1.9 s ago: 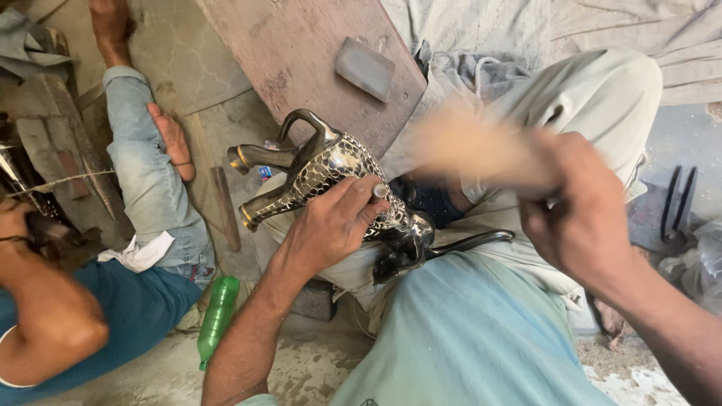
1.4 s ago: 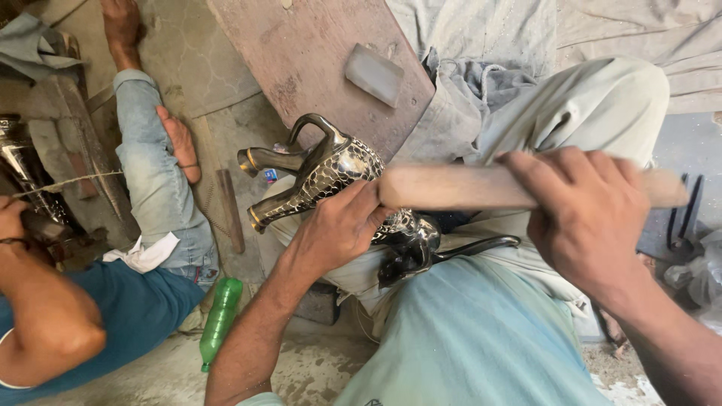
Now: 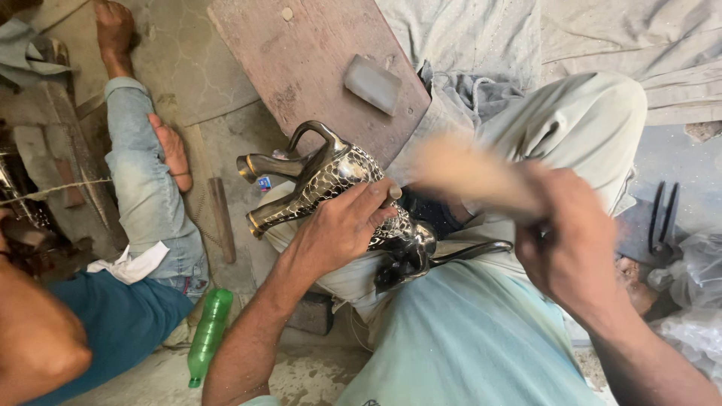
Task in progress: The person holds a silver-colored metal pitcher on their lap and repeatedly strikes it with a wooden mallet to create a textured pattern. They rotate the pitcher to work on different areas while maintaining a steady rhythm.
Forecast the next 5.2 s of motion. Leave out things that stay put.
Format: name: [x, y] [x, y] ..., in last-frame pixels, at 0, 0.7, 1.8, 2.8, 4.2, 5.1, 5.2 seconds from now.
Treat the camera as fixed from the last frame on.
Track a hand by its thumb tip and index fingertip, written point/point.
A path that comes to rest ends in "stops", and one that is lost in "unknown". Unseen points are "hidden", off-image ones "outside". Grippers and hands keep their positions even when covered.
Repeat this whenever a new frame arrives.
wooden mallet stick: [491, 183] [505, 166] [513, 189] [507, 167] [569, 162] [503, 121] [539, 121]
small metal chisel: [393, 195] [356, 207] [393, 199] [394, 199] [405, 195] [381, 190] [378, 191]
left hand: [391, 212]/[392, 182] [377, 210]/[363, 200] [392, 218]/[391, 189] [393, 218]/[391, 191] [400, 218]/[403, 182] [389, 206]/[379, 181] [389, 209]/[380, 183]
right hand: [521, 216]/[513, 169] [563, 184]/[556, 131] [522, 201]/[502, 169] [521, 189]/[528, 150] [522, 214]/[549, 173] [500, 190]/[508, 145] [511, 176]/[525, 133]

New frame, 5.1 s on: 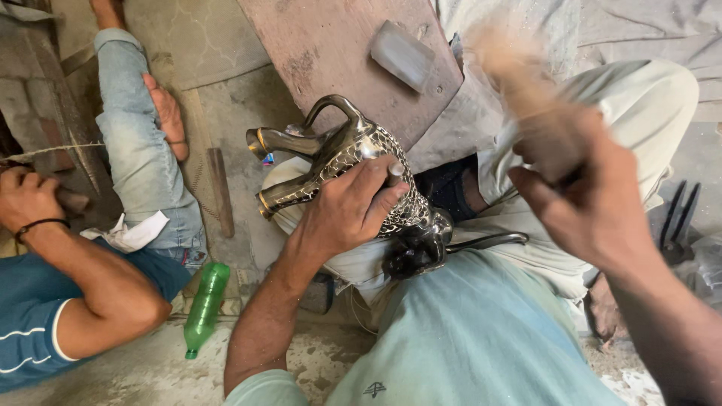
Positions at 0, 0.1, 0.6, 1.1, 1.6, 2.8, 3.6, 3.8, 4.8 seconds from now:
engraved metal elephant figurine: [363, 164] [365, 162] [377, 183] [365, 172] stops
wooden mallet stick: [532, 107] [573, 109] [559, 148] [542, 154] [552, 154] [526, 174] [528, 182] [516, 195] [557, 133]
small metal chisel: [394, 173] [391, 173] [375, 177] [416, 173] [411, 171] [412, 176] [420, 176] [405, 168] [401, 162]
left hand: [401, 190]/[392, 162] [400, 192]/[394, 165] [388, 192]/[373, 160] [404, 196]/[408, 163] [395, 195]/[403, 165] [396, 199]/[403, 171] [402, 197]/[413, 170] [403, 191]/[404, 158] [400, 187]/[397, 151]
right hand: [520, 180]/[535, 133] [536, 166]/[556, 122] [554, 220]/[591, 156] [552, 216]/[584, 152] [544, 217]/[570, 161] [540, 233]/[571, 178] [543, 243]/[573, 184] [553, 243]/[551, 173] [576, 181]/[610, 129]

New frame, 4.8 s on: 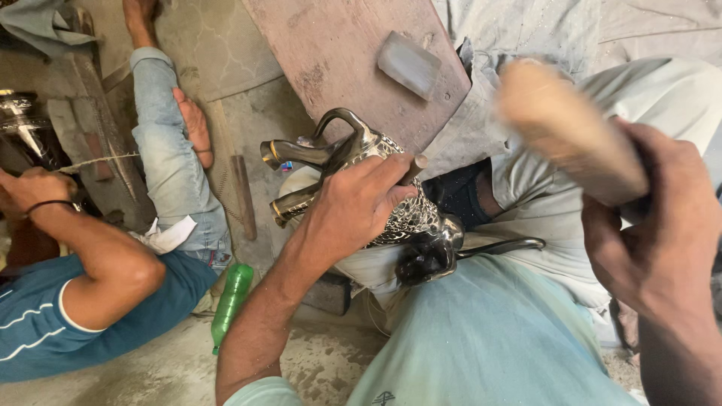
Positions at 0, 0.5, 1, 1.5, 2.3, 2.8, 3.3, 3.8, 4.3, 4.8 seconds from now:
engraved metal elephant figurine: [378, 175] [376, 175] [377, 175] [377, 175] [381, 181] [393, 194] [400, 205] stops
wooden mallet stick: [575, 135] [526, 158] [602, 149] [524, 170] [665, 217] [609, 155] [660, 132] [651, 118] [648, 118] [645, 129]
small metal chisel: [414, 167] [413, 168] [415, 171] [418, 171] [419, 162] [391, 167] [444, 162] [443, 164] stops
left hand: [413, 192]/[410, 156] [410, 194]/[408, 159] [410, 196]/[408, 164] [409, 196]/[408, 166] [415, 189]/[415, 156] [400, 187]/[392, 156] [437, 187]/[438, 151] [434, 190]/[437, 154] [436, 191]/[437, 157] [434, 194]/[439, 160]
right hand: [597, 185]/[632, 130] [586, 209]/[579, 149] [563, 200]/[613, 141] [576, 239]/[569, 168] [624, 205]/[658, 165] [616, 223]/[640, 166] [634, 187]/[671, 166] [567, 171]/[585, 159] [567, 180]/[593, 137] [574, 188]/[605, 138]

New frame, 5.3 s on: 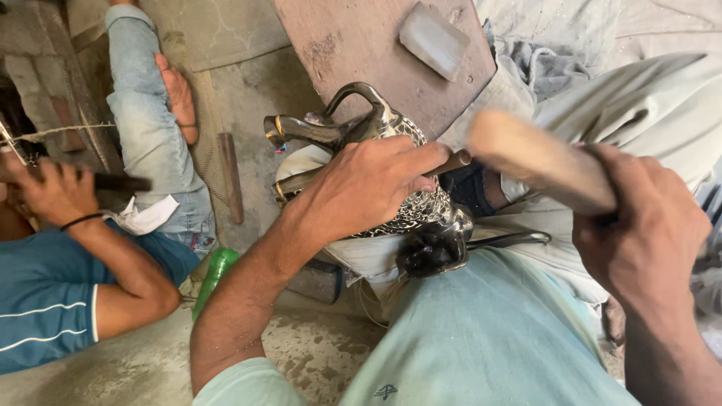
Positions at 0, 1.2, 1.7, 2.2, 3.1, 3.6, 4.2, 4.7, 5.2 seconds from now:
engraved metal elephant figurine: [408, 197] [406, 193] [410, 191] [410, 192] [409, 190] [411, 175] [422, 143] [426, 128] [436, 127]
wooden mallet stick: [547, 165] [539, 171] [647, 105] [666, 115] [544, 165] [557, 171] [670, 130] [690, 124] [716, 116]
small metal chisel: [451, 162] [428, 155] [447, 154] [448, 157] [448, 159] [453, 165] [358, 170] [365, 147] [371, 158]
left hand: [433, 185]/[444, 150] [418, 177]/[427, 143] [433, 177]/[441, 142] [429, 179]/[441, 148] [425, 175]/[439, 148] [429, 173]/[446, 154] [372, 152]/[356, 154] [388, 133]/[368, 134] [399, 155]/[375, 141]
right hand: [584, 194]/[588, 147] [547, 217]/[565, 176] [563, 182]/[578, 143] [574, 180]/[617, 136] [585, 199]/[588, 163] [590, 195]/[594, 164] [616, 159]/[649, 133] [631, 156]/[666, 127] [660, 167]/[698, 141]

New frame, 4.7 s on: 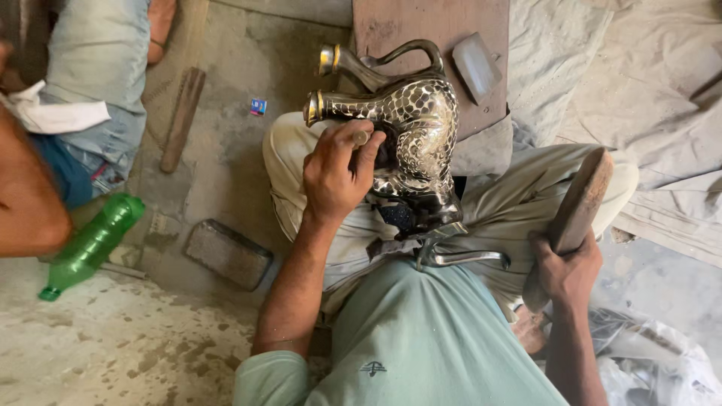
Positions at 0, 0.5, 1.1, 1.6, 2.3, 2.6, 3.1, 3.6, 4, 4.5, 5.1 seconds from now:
engraved metal elephant figurine: [417, 144] [427, 146] [442, 148] [454, 145] [465, 175] [456, 115] [457, 115] [476, 139] [462, 135] [459, 107] [471, 169]
wooden mallet stick: [573, 217] [585, 218] [684, 56] [483, 57] [477, 114] [458, 150] [453, 150] [450, 183] [463, 191] [442, 146] [430, 106]
small metal chisel: [358, 140] [359, 151] [415, 129] [421, 143] hidden hidden hidden hidden [397, 177] hidden hidden
left hand: [382, 135]/[366, 128] [386, 158]/[369, 138] [435, 146]/[420, 135] [445, 151]/[428, 149] [455, 167]/[441, 170] [453, 181]/[441, 175] [454, 184]/[443, 174] [464, 197]/[448, 199] [446, 176]/[417, 161] [455, 193]/[446, 176] [449, 167]/[438, 162]
right hand: [535, 228]/[558, 215] [547, 243]/[570, 233] [654, 151]/[671, 147] [606, 52]/[563, 0] [571, 49]/[524, 20] [568, 83]/[523, 37] [575, 96]/[530, 56] [515, 129]/[475, 77] [592, 149]/[545, 84] [549, 94]/[502, 31] [566, 72]/[499, 25]

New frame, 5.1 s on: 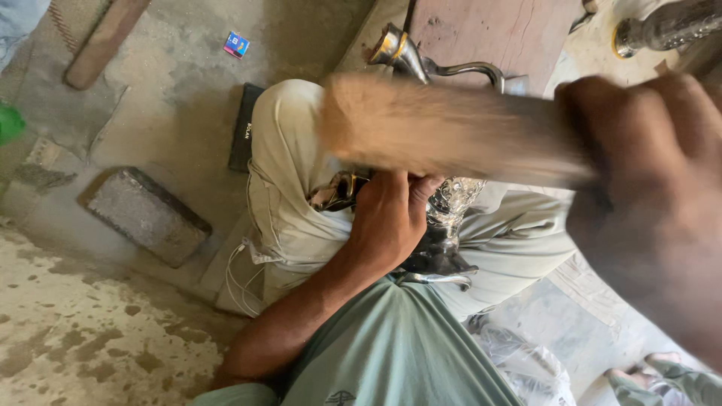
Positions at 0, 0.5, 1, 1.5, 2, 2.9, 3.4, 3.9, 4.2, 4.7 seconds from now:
engraved metal elephant figurine: [451, 192] [452, 189] [449, 197] [461, 141] [460, 146] [460, 149] [461, 152] [454, 157] [451, 160] [432, 169]
wooden mallet stick: [463, 133] [480, 152] [475, 164] [419, 203] [433, 207] [431, 205] [412, 226] [364, 270] [427, 239] [561, 188]
small metal chisel: hidden hidden hidden hidden hidden hidden hidden [390, 200] [380, 201] [342, 191]
left hand: [432, 184]/[421, 175] [437, 179]/[424, 173] [427, 189]/[414, 178] [414, 208]/[412, 206] [425, 202]/[411, 189] [421, 202]/[413, 189] [416, 208]/[415, 193] [411, 207]/[407, 198] [412, 193]/[401, 195] [371, 172]/[349, 170]
right hand: [602, 154]/[571, 88] [602, 166]/[582, 139] [579, 184]/[551, 101] [554, 182]/[509, 128] [559, 197]/[512, 145] [553, 199]/[531, 156] [539, 194]/[520, 162] [518, 210]/[495, 147] [559, 240]/[548, 187] [527, 237]/[550, 237]

